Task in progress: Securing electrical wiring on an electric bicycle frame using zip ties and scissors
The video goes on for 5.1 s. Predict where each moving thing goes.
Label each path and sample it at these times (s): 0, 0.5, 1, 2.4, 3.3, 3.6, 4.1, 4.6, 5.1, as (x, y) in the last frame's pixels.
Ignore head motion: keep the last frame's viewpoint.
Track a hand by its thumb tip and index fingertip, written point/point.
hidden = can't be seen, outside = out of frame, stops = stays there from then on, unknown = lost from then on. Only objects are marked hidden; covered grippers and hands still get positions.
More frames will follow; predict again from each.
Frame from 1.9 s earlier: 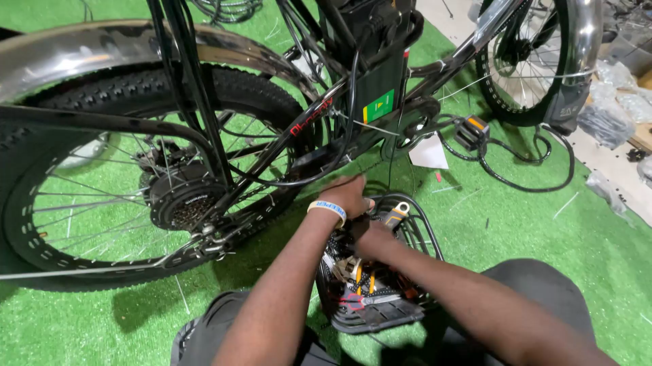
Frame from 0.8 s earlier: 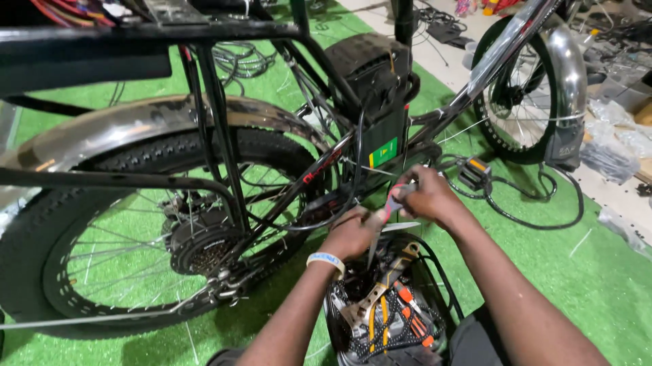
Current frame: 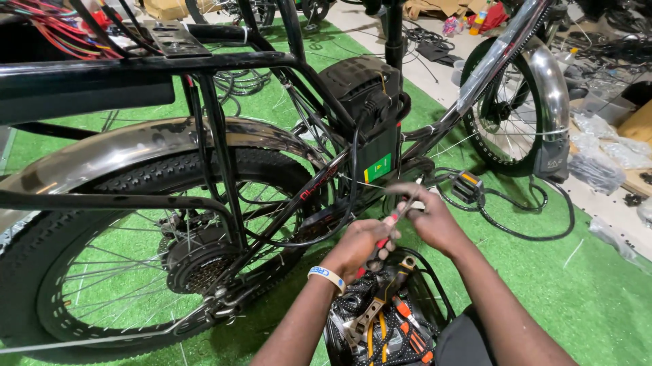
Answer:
red and grey scissors: (392, 221) (389, 222) (396, 221) (378, 235) (369, 239) hidden hidden hidden hidden
left hand: (386, 224)/(391, 236) (387, 227)/(390, 239) (392, 227)/(384, 238) (361, 228)/(367, 220) (354, 221)/(355, 214) (359, 210)/(352, 208) (343, 206)/(336, 222) (338, 207)/(336, 227) (336, 204)/(332, 225)
right hand: (398, 206)/(386, 186) (398, 209)/(388, 211) (396, 209)/(393, 197) (387, 250)/(390, 227) (375, 267)/(370, 266) (356, 224)/(348, 252) (338, 224)/(328, 246) (336, 227)/(328, 246) (336, 224)/(327, 239)

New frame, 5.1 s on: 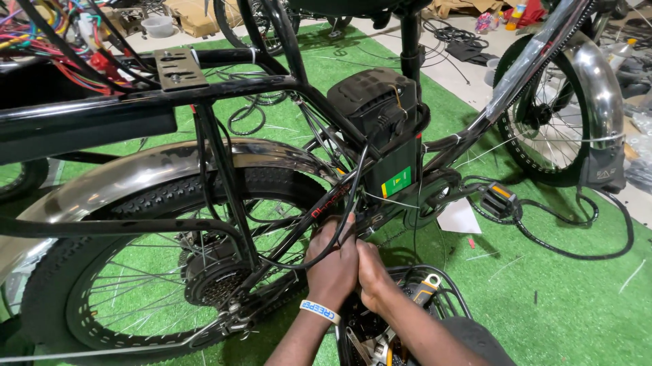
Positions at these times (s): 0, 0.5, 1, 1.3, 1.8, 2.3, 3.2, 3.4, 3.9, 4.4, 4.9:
red and grey scissors: hidden (350, 218) hidden hidden hidden hidden (373, 252) (403, 281) (403, 302) (403, 323) (403, 344)
thick black power cable: (334, 240) (334, 240) (334, 240) (334, 240) (334, 240) (334, 240) (334, 240) (334, 240) (334, 230) (292, 195) (334, 196)
left hand: (350, 221)/(347, 242) (339, 216)/(344, 236) (333, 217)/(340, 241) (333, 216)/(344, 244) (333, 218)/(337, 243) (332, 217)/(338, 244) (349, 220)/(351, 243) (370, 220)/(367, 220) (373, 220)/(374, 219) (301, 178)/(341, 179) (332, 201)/(369, 218)
right hand: (353, 239)/(343, 255) (350, 231)/(334, 241) (348, 244)/(345, 257) (346, 242)/(345, 254) (342, 242)/(337, 256) (341, 245)/(337, 257) (372, 283)/(373, 282) (435, 299)/(430, 297) (382, 286)/(382, 278) (370, 254)/(372, 243) (389, 246)/(395, 243)

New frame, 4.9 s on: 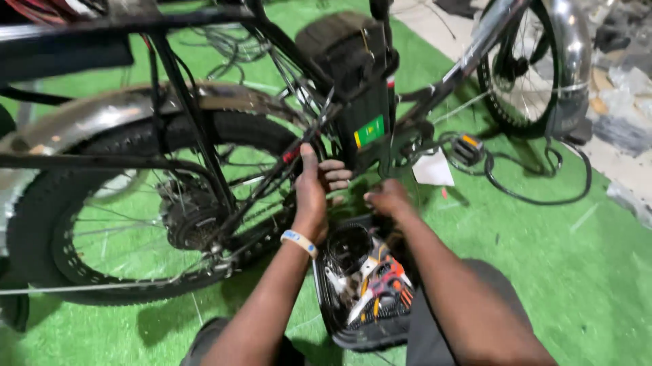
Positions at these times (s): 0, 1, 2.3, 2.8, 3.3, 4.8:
red and grey scissors: (377, 282) (377, 282) (392, 280) (371, 261) stops
thick black power cable: (304, 142) (310, 157) stops
thin black wire: hidden (380, 190) (429, 189) (436, 193) (438, 190) (381, 175)
left hand: (303, 149)/(341, 167) (340, 182)/(337, 184) (415, 307)/(410, 308) (395, 287)/(394, 283) (401, 291)/(396, 293) (353, 182)/(356, 187)
right hand: (365, 200)/(372, 198) (359, 232)/(357, 238) (443, 204)/(444, 203) (436, 203)/(437, 200) (440, 203)/(439, 200) (378, 176)/(378, 178)

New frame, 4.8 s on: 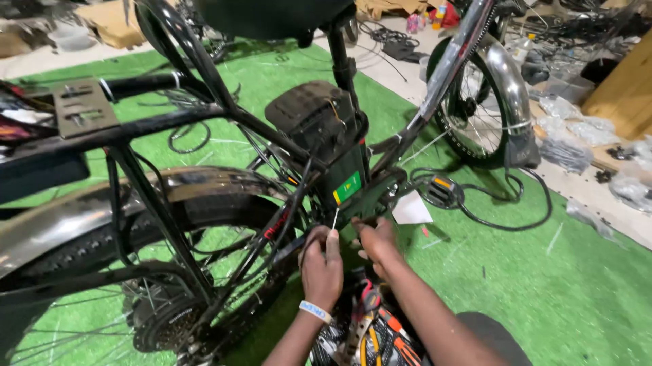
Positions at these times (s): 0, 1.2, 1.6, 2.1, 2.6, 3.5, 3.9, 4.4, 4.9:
short white zip tie: (335, 220) (361, 267) (348, 199) (349, 177) (307, 208) (195, 178) (261, 216) (238, 139) (211, 189)
thick black power cable: (285, 226) (285, 226) (285, 226) (285, 226) (285, 226) (285, 226) (280, 204) (292, 191) (255, 173)
thin black wire: (359, 226) (359, 249) (373, 234) (357, 178) (321, 189) (291, 157) (306, 136) (283, 137) hidden
left hand: (332, 236)/(335, 240) (354, 278)/(351, 284) (346, 217)/(352, 220) (344, 199)/(341, 191) (299, 229)/(299, 228) (194, 208)/(207, 204) (264, 242)/(255, 231) (217, 170)/(221, 143) (224, 208)/(205, 185)
right hand: (356, 222)/(356, 224) (371, 194)/(355, 203) (376, 188)/(377, 181) (355, 182)/(348, 173) (318, 202)/(317, 189) (318, 181)/(318, 177) (343, 164)/(343, 156) (312, 175)/(326, 168) (254, 156)/(250, 126)

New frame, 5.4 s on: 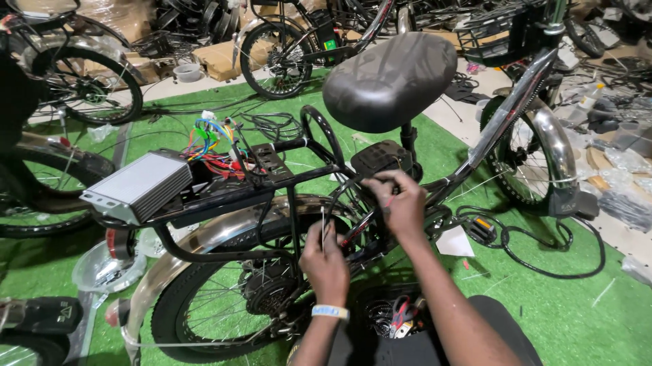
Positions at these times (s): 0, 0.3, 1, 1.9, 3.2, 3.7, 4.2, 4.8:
short white zip tie: (323, 224) (365, 187) (284, 226) hidden hidden hidden hidden (261, 150)
thick black power cable: (341, 191) (377, 198) (362, 236) (305, 218) (320, 195) stops
left hand: (330, 232)/(331, 221) (366, 205)/(375, 189) (293, 233)/(293, 230) (281, 208)/(284, 197) (243, 178)/(238, 166) (246, 157)/(248, 151) (250, 175)/(258, 164) (249, 162)/(252, 162)
right hand: (370, 182)/(373, 180) (385, 185)/(387, 188) (369, 246)/(367, 235) (304, 227)/(300, 219) (321, 201)/(320, 199) (305, 197)/(301, 191) (295, 177)/(293, 169) (302, 183)/(297, 172)

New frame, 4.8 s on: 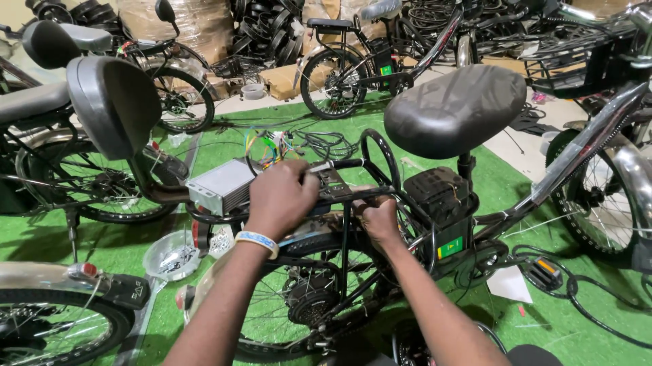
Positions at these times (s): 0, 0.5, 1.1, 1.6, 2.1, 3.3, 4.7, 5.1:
short white zip tie: (320, 168) (305, 155) (318, 164) (327, 171) (321, 173) (320, 160) (311, 202) (325, 235)
thick black power cable: (367, 213) (364, 235) (360, 226) (376, 238) (364, 224) (353, 228) (365, 217) (364, 209)
left hand: (309, 179)/(310, 178) (307, 171)/(307, 167) (304, 181)/(308, 187) (319, 186)/(307, 171) (317, 183)/(303, 173) (313, 186)/(305, 176) (300, 214)/(297, 194) (330, 223)/(335, 238)
right hand: (353, 202)/(350, 191) (361, 217)/(356, 202) (346, 205)/(346, 178) (365, 201)/(362, 199) (363, 219)/(359, 218) (361, 260)/(363, 243) (381, 233)/(381, 227) (378, 221)/(383, 209)

